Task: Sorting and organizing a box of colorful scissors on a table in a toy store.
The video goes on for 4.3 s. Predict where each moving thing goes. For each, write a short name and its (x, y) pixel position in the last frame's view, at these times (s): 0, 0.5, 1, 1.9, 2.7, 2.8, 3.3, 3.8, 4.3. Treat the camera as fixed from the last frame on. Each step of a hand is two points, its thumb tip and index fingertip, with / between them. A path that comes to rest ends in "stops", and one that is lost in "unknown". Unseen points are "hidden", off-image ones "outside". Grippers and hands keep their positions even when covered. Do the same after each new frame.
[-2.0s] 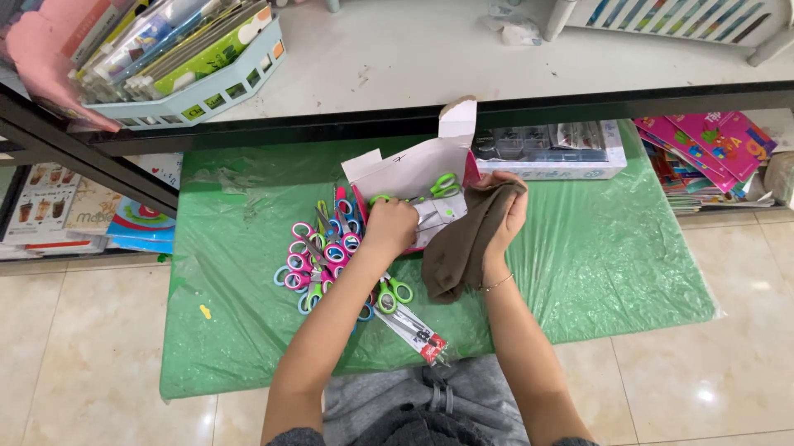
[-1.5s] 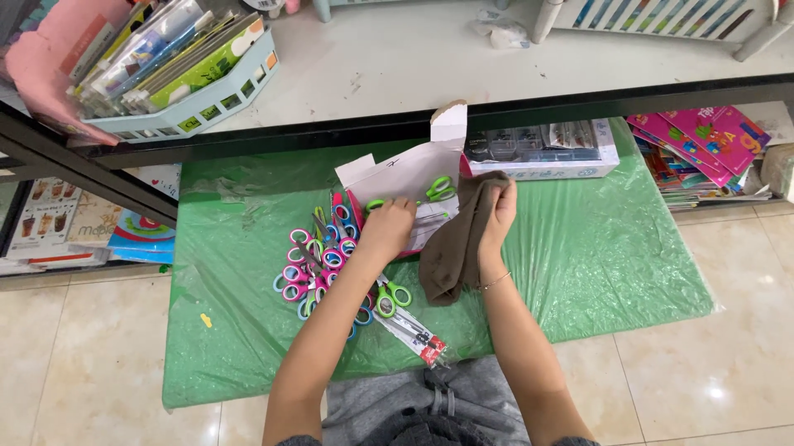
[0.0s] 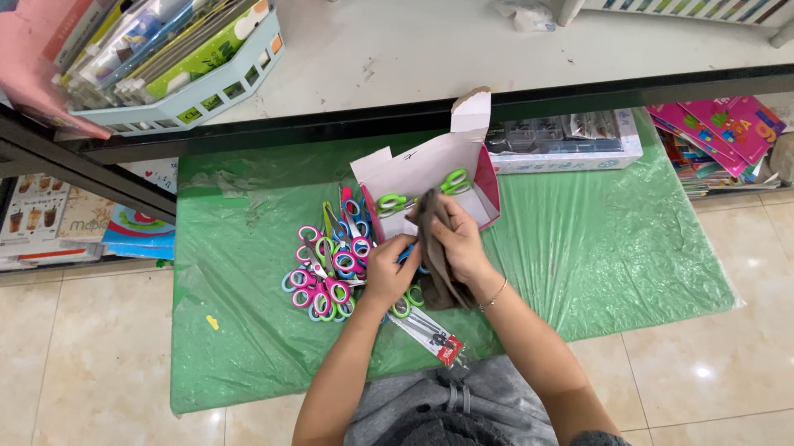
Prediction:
brown cloth: (437, 254) (445, 253) (457, 242) (449, 248) (467, 244) (468, 245) (484, 240) (448, 248) (475, 237)
blue-handled scissors: (413, 253) (425, 260) (430, 236) (419, 239) (445, 247) (446, 246) (436, 243) (423, 240) (429, 241)
left hand: (420, 246)/(418, 242) (433, 257)/(423, 253) (427, 247)/(422, 238) (403, 245)/(430, 227) (440, 262)/(448, 254) (441, 264)/(447, 248) (426, 258)/(439, 252) (418, 248)/(431, 242) (418, 253)/(430, 255)
right hand: (432, 218)/(425, 201) (440, 218)/(435, 226) (461, 198)/(448, 198) (449, 209)/(450, 197) (473, 201)/(460, 217) (482, 196)/(464, 218) (521, 186)/(501, 195) (452, 208)/(442, 207) (496, 179)/(485, 183)

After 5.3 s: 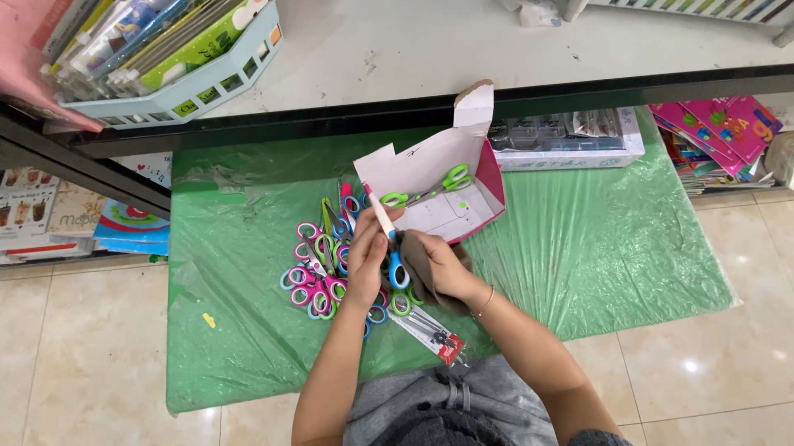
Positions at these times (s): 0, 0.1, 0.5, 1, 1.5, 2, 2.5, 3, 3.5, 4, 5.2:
brown cloth: (419, 266) (419, 266) (428, 257) (434, 255) (430, 263) (438, 254) (414, 269) (421, 265) (437, 260) (439, 257) (433, 262)
blue-handled scissors: (391, 240) (392, 247) (401, 250) (390, 243) (393, 245) (398, 253) (372, 248) (387, 250) (407, 251) (404, 250) (400, 252)
left hand: (379, 234)/(398, 211) (386, 237)/(401, 219) (397, 246)/(403, 241) (385, 252)/(397, 240) (384, 248)/(397, 236) (400, 256)/(399, 252) (378, 241)/(375, 245) (385, 242)/(382, 249) (404, 252)/(402, 250) (396, 251)/(397, 248) (400, 247)/(400, 246)
right hand: (404, 251)/(406, 256) (406, 253)/(403, 256) (426, 228)/(411, 230) (434, 217)/(420, 221) (415, 237)/(412, 239) (440, 217)/(434, 215) (410, 263)/(396, 241) (414, 243)/(406, 241) (441, 225)/(436, 226) (445, 216)/(441, 216) (428, 232)/(423, 238)

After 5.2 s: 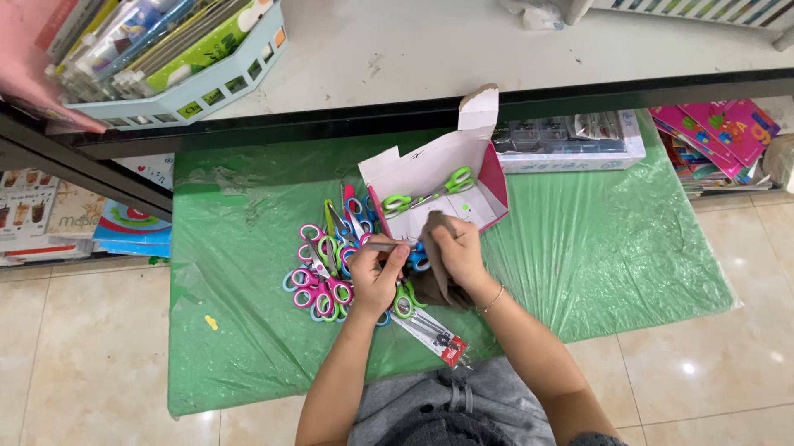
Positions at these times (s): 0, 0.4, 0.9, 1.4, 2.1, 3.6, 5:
brown cloth: (435, 261) (429, 265) (425, 274) (423, 278) (421, 277) (415, 265) (459, 238)
blue-handled scissors: (403, 251) (385, 248) (384, 249) (388, 246) (382, 253) (358, 242) hidden
left hand: (403, 246)/(403, 246) (382, 241)/(384, 243) (380, 240)/(381, 244) (391, 237)/(384, 251) (369, 238)/(371, 249) (352, 216)/(342, 227) (417, 210)/(408, 205)
right hand: (431, 232)/(425, 237) (432, 232)/(431, 215) (414, 256)/(407, 243) (405, 269)/(398, 254) (404, 271)/(395, 255) (400, 267)/(394, 251) (489, 191)/(467, 190)

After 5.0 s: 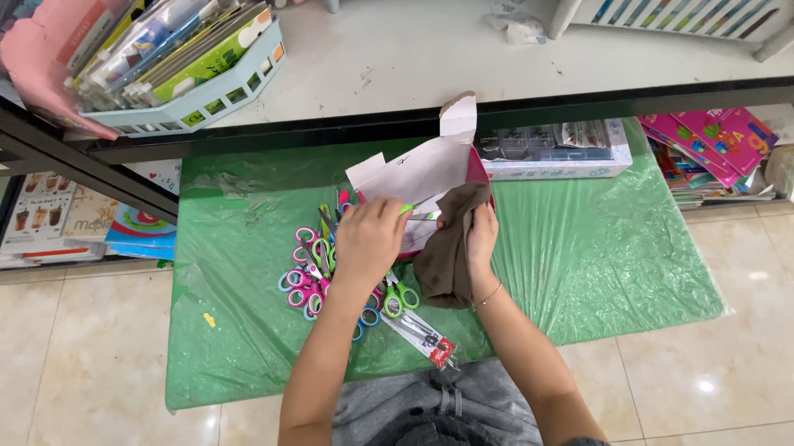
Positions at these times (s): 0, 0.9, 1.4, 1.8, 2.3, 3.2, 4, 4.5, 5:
brown cloth: (449, 245) (428, 255) (468, 248) (423, 251) (448, 252) (434, 281) (435, 260) (431, 268) (434, 270)
green-handled scissors: (407, 212) (396, 236) (364, 242) (404, 240) (433, 242) (390, 255) (383, 230) (409, 233) (412, 236)
left hand: (405, 216)/(396, 211) (379, 231)/(375, 229) (347, 245)/(351, 246) (383, 239)/(384, 232) (426, 253)/(420, 253) (394, 241)/(393, 249) (379, 233)/(395, 231) (408, 242)/(405, 239) (410, 243)/(401, 245)
right hand: (478, 200)/(457, 198) (441, 220)/(436, 224) (516, 198)/(497, 205) (432, 224)/(418, 215) (466, 206)/(448, 214) (425, 268)/(423, 269) (443, 219)/(429, 214) (427, 240)/(427, 222) (433, 241)/(433, 221)

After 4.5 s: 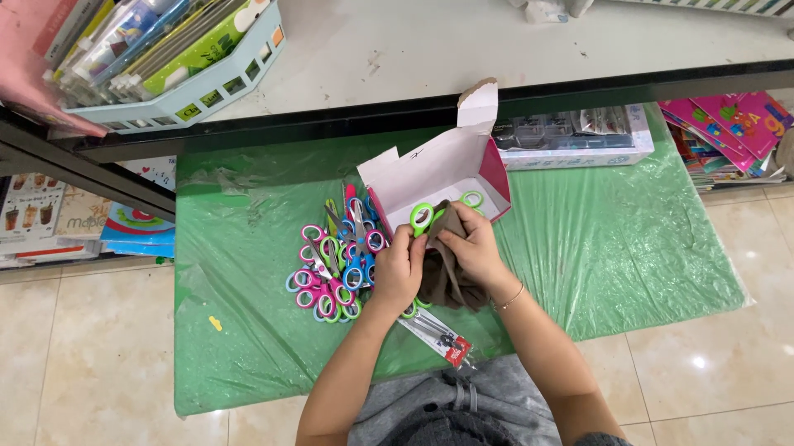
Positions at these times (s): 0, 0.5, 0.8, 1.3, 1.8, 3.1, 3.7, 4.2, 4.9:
green-handled scissors: (423, 227) (426, 230) (429, 232) (427, 241) (413, 241) (425, 229) (414, 226) (440, 243) (437, 256)
left hand: (423, 237)/(420, 234) (425, 238)/(415, 240) (432, 242)/(422, 241) (428, 250)/(420, 235) (413, 247)/(406, 232) (428, 240)/(418, 238) (413, 232)/(414, 228) (441, 249)/(427, 256) (435, 262)/(414, 268)
right hand: (441, 233)/(441, 214) (447, 234)/(446, 213) (449, 239)/(446, 214) (436, 239)/(441, 230) (432, 236)/(421, 225) (449, 228)/(455, 211) (447, 219)/(442, 222) (459, 221)/(450, 216) (454, 248)/(442, 236)

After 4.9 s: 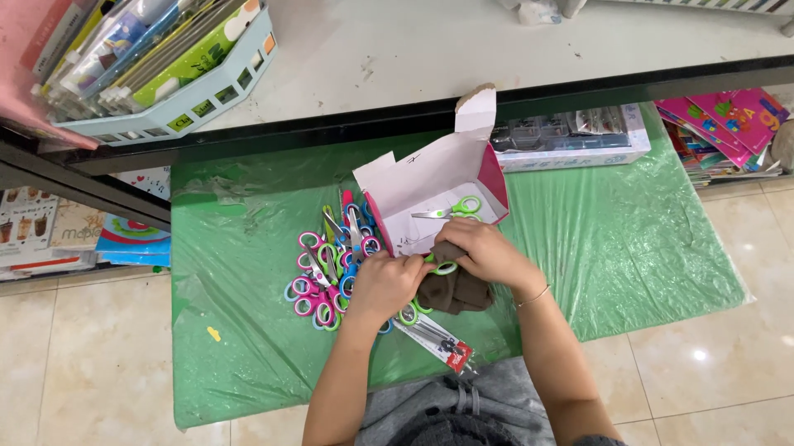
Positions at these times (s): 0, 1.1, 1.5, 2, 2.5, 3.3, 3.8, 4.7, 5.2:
brown cloth: (454, 280) (450, 266) (449, 260) (447, 270) (442, 279) (448, 274) (431, 262) (424, 277) (421, 274)
green-handled scissors: (435, 263) (436, 241) (428, 236) (425, 238) (428, 244) (420, 247) (398, 222) (399, 240) (351, 233)
left hand: (434, 269)/(413, 275) (436, 249)/(422, 253) (422, 242)/(412, 245) (427, 247)/(412, 253) (427, 255)/(412, 249) (428, 261)/(410, 261) (396, 230)/(390, 234) (396, 238)/(394, 226) (326, 218)/(323, 210)
right hand: (452, 255)/(440, 243) (453, 218)/(442, 220) (462, 218)/(445, 209) (441, 241)/(430, 223) (442, 237)/(441, 224) (437, 247)/(434, 230) (431, 234)/(420, 207) (422, 258)/(406, 266) (407, 266)/(400, 267)

